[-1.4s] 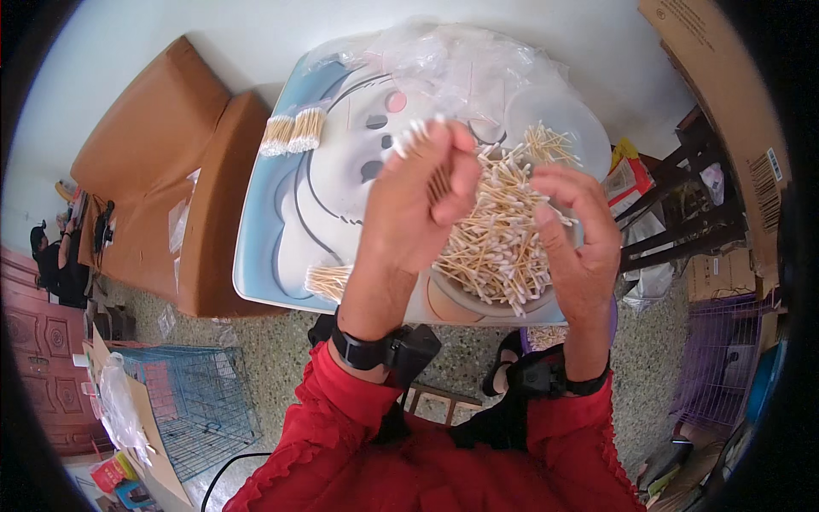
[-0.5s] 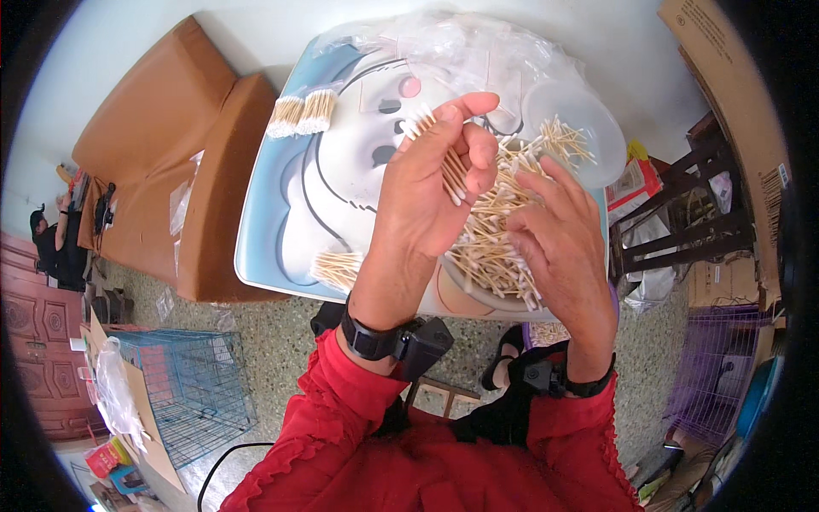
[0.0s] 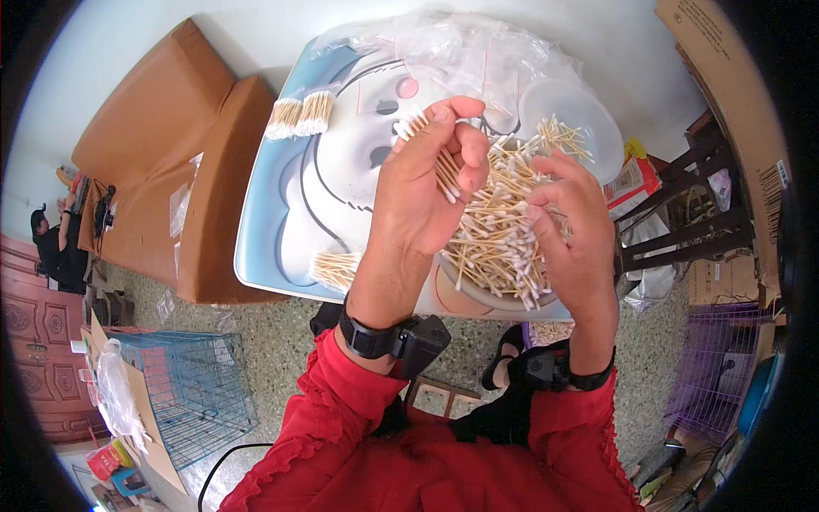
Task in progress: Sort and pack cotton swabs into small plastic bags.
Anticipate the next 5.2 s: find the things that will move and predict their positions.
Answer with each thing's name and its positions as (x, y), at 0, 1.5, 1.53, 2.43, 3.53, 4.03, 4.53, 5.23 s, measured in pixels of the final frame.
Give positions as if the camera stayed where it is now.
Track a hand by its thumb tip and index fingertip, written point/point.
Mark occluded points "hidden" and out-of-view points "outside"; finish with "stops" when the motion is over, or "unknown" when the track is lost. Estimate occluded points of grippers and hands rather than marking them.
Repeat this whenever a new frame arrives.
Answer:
bunch of cotton swabs: (436, 156) (285, 155) (270, 156) hidden (498, 175) (507, 172) (496, 175) (491, 171)
single cotton swab: hidden hidden hidden hidden (637, 178) (581, 160) (560, 164) (557, 164)
left hand: (436, 109)/(472, 108) (363, 188)/(395, 170) (355, 193)/(387, 173) (425, 164)/(439, 153) (536, 163)/(547, 146) (549, 159)/(553, 174) (546, 170)/(542, 160) (544, 172)/(538, 156)
right hand: (537, 211)/(544, 202) (400, 336)/(469, 330) (386, 346)/(455, 340) (545, 215)/(587, 206) (666, 183)/(652, 168) (606, 164)/(605, 151) (576, 167)/(582, 157) (575, 170)/(581, 163)

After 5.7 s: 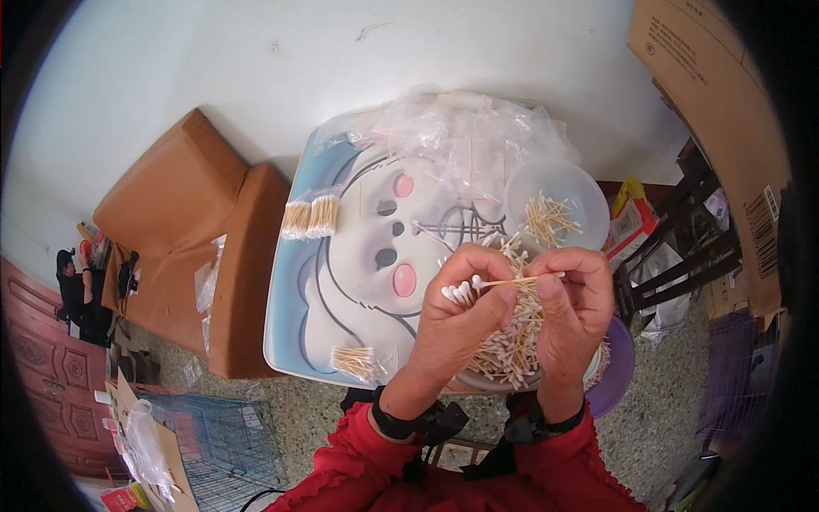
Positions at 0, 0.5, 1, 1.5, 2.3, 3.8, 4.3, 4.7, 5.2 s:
bunch of cotton swabs: (463, 296) (474, 293) (503, 296) (505, 302) (501, 304) (511, 304) (408, 261) (367, 268) (366, 272)
left hand: (511, 288)/(504, 278) (516, 287)/(510, 277) (530, 288)/(545, 295) (527, 292)/(538, 307) (526, 304)/(540, 309) (523, 304)/(534, 315) (399, 224)/(439, 207) (346, 225)/(385, 219) unknown
right hand: (544, 278)/(555, 264) (552, 277)/(560, 263) (551, 271)/(555, 260) (532, 278)/(531, 273) (530, 283)/(529, 277) (524, 294)/(519, 276) (493, 321)/(489, 302) (458, 377)/(455, 371) (467, 366)/(462, 361)

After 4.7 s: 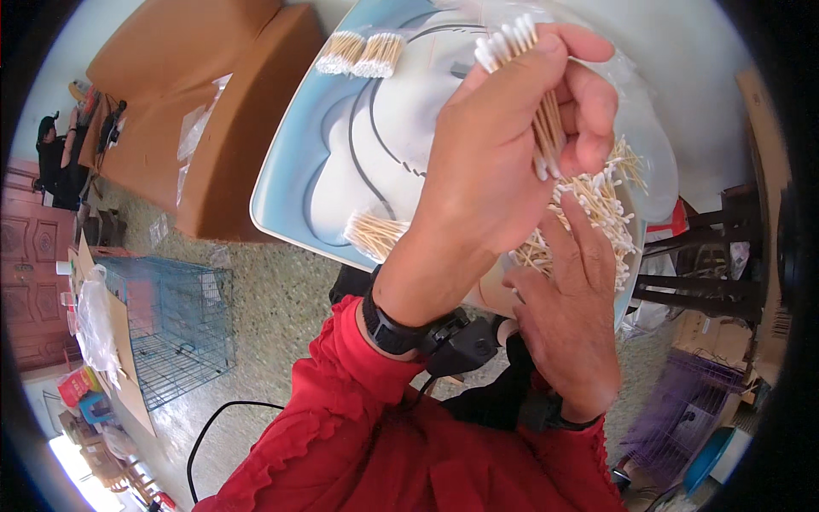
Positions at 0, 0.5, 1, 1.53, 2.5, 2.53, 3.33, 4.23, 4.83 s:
bunch of cotton swabs: (532, 97) (535, 101) (538, 104) (543, 102) (603, 173) (600, 171) (606, 172) (605, 178) (621, 193)
single cotton swab: hidden hidden hidden (612, 248) (666, 209) (664, 208) (665, 213) (657, 210) (652, 221)
right hand: (530, 293)/(532, 285) (532, 282)/(535, 275) (517, 279)/(524, 273) (618, 243)/(626, 239) (691, 225)/(685, 211) (688, 223)/(682, 210) (676, 227)/(676, 216) (670, 222)/(669, 212) (670, 221)/(682, 196)

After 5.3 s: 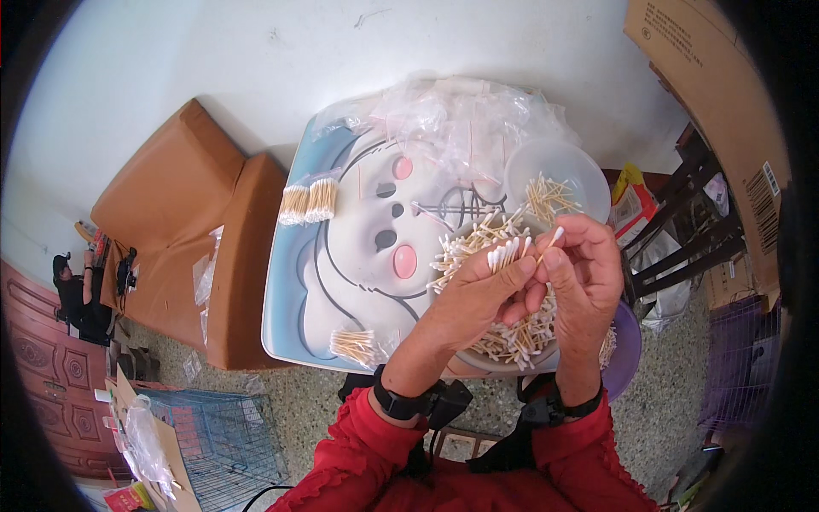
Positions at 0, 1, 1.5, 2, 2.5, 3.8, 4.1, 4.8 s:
bunch of cotton swabs: (509, 260) (423, 235) (426, 234) (471, 240) (456, 235) (484, 245) (493, 247) (523, 266)
single cotton swab: hidden hidden hidden (525, 231) (505, 233) (545, 246) (553, 246) hidden
left hand: (529, 249)/(543, 271) (419, 204)/(440, 208) (426, 205)/(445, 211) (509, 232)/(516, 227) (492, 224)/(497, 225) (522, 247)/(521, 240) (530, 257)/(532, 247) (539, 259)/(547, 285)
right hand: (552, 252)/(563, 222) (497, 308)/(494, 297) (525, 272)/(528, 266) (548, 245)/(540, 244) (517, 263)/(517, 257) (567, 242)/(581, 222) (569, 239)/(582, 221) (550, 248)/(545, 237)

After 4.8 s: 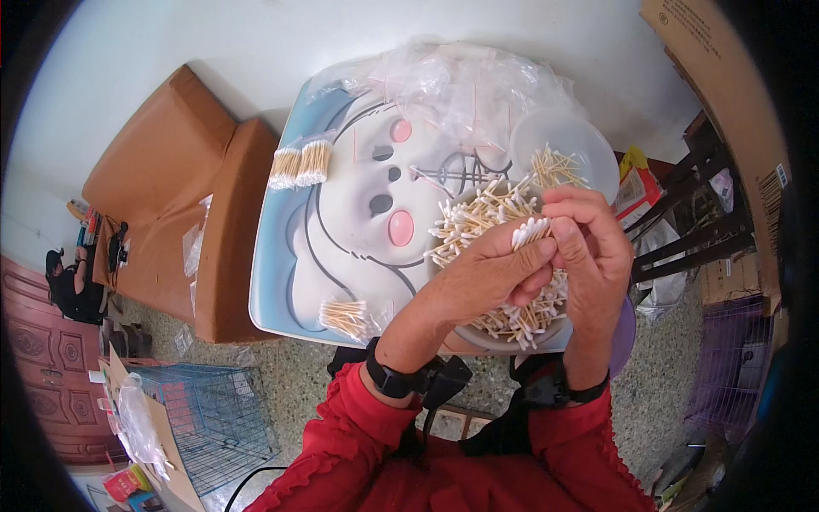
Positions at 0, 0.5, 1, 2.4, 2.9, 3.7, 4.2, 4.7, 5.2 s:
bunch of cotton swabs: (532, 238) (525, 253) (525, 236) (533, 233) (531, 225) (533, 225) (531, 223) (559, 223) (516, 249)
left hand: (550, 232)/(557, 260) (550, 257)/(551, 271) (523, 248)/(523, 204) (535, 237)/(533, 216) (520, 217)/(517, 220) (522, 208)/(521, 212) (513, 204)/(513, 210) (541, 205)/(538, 215) (496, 227)/(490, 224)
right hand: (563, 220)/(557, 207) (543, 286)/(515, 212) (530, 256)/(545, 215) (557, 233)/(557, 224) (556, 231)/(559, 215) (559, 224)/(558, 211) (561, 214)/(555, 210) (592, 221)/(573, 200) (536, 256)/(527, 222)

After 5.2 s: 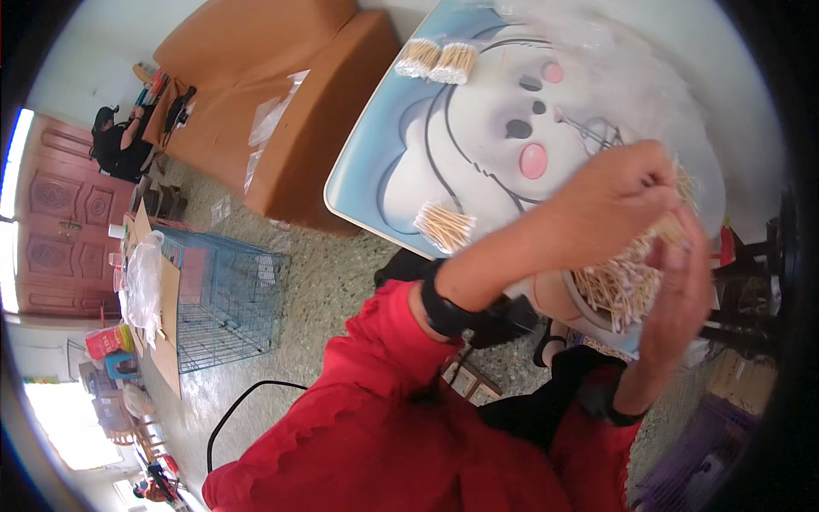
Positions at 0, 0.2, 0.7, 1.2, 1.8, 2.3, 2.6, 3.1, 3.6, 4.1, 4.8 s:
bunch of cotton swabs: (667, 228) (624, 257) (586, 364) (570, 401) (552, 399) (517, 309) (506, 269) hidden hidden hidden hidden
small plastic bag of swabs: (447, 228) (447, 228) (447, 228) hidden hidden (473, 275) (472, 270) (469, 273) (466, 272) (469, 291) (499, 323)
left hand: (666, 198)/(657, 194) (626, 225)/(619, 232) (484, 249)/(498, 229) (473, 223)/(494, 221) (474, 238)/(480, 238) (467, 267)/(472, 259) (466, 262)/(470, 255) (475, 256)/(478, 248) (463, 251)/(462, 245) (472, 274)/(471, 267) (461, 282)/(504, 286)
right hand: (681, 242)/(674, 211) (638, 275)/(634, 243) (615, 385)/(615, 377) (599, 418)/(600, 409) (574, 411)/(578, 406) (549, 319)/(546, 314) (536, 277)/(536, 273) (500, 266)/(508, 260) (502, 295)/(493, 256) (465, 309)/(485, 263) (541, 355)/(541, 302)

